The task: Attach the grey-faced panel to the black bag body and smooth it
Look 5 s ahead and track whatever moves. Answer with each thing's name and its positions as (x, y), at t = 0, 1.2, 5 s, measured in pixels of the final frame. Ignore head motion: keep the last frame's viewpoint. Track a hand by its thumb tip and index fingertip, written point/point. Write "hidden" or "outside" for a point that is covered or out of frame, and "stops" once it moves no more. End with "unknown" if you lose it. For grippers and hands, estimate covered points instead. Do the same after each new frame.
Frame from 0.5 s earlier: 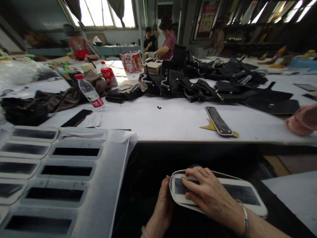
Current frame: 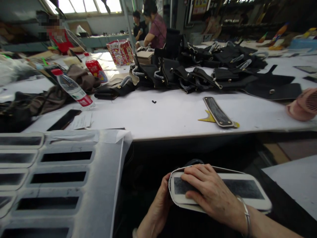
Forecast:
left hand: (163, 180)/(174, 174) (171, 181)/(177, 172) (253, 210)/(262, 200)
right hand: (187, 190)/(183, 183) (188, 188)/(181, 184) (258, 177)/(248, 185)

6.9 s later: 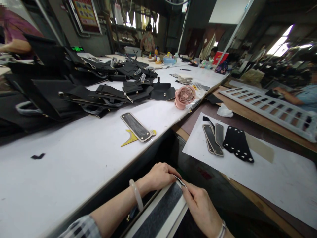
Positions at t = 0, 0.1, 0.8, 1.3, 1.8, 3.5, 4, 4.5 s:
black bag with grey-faced, white-edged panel: (158, 217) (159, 216) (160, 213) (162, 210) (163, 216) (155, 222) (158, 215) (153, 229)
left hand: (175, 179)/(181, 180) (175, 182)/(183, 182) (177, 182)/(183, 183) (175, 183)/(182, 185) (172, 183)/(180, 184) (163, 192)/(168, 184) (164, 200)/(168, 185) (169, 201)/(169, 185)
right hand: (181, 185)/(174, 181) (181, 186)/(174, 181) (181, 178)/(184, 197) (176, 183)/(181, 197) (179, 188)/(186, 196) unknown

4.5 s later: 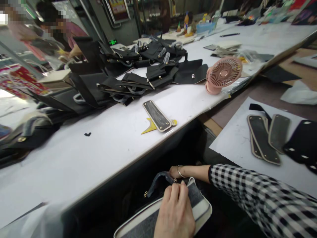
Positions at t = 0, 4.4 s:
black bag with grey-faced, white-edged panel: (166, 215) (178, 212)
left hand: (183, 200)/(186, 183) (157, 188)/(155, 189)
right hand: (163, 173)/(167, 175) (119, 231)/(113, 229)

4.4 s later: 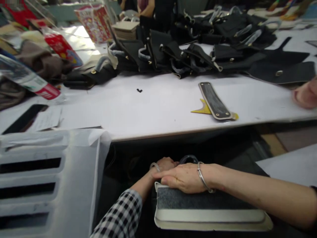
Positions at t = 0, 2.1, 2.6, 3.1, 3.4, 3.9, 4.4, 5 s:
black bag with grey-faced, white-edged panel: (211, 202) (217, 214) (222, 206) (211, 205) (215, 216) (210, 214) (210, 215) (211, 218)
left hand: (182, 169)/(177, 169) (242, 219)/(238, 228) (237, 212)/(232, 221) (234, 208)/(230, 217) (235, 210)/(233, 218) (235, 213)/(236, 220) (216, 217)/(218, 225) (189, 221)/(191, 226)

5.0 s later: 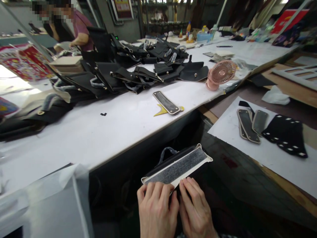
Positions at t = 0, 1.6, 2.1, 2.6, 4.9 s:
black bag with grey-faced, white-edged panel: (176, 173) (180, 161) (180, 161) (180, 161) (190, 153)
yellow scraper with curved notch: (163, 110) (163, 110) (163, 110) (152, 109) hidden
grey base panel with four metal studs: (166, 102) (166, 102) (166, 102) (157, 102) (161, 107)

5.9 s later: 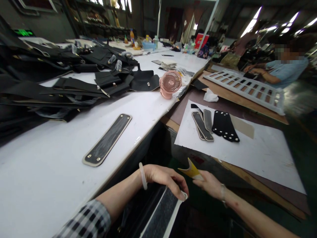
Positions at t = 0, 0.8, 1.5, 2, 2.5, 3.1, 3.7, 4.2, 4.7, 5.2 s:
black bag with grey-faced, white-edged panel: (161, 215) (165, 208) (164, 202) (160, 196) outside (166, 215) (168, 213) (167, 215) (168, 224) (168, 213)
yellow scraper with curved notch: hidden (195, 205) (191, 209) (177, 203) (214, 209) (187, 185) (167, 178) (157, 175) (189, 173) (175, 169)
left hand: (186, 202)/(188, 199) (186, 199)/(191, 179) (183, 194)/(191, 176) (187, 181)/(187, 172) (168, 187)/(171, 179) (167, 182)/(169, 176) (170, 181)/(174, 184) (169, 182)/(173, 182) (165, 183)/(158, 168) (163, 184)/(155, 162)

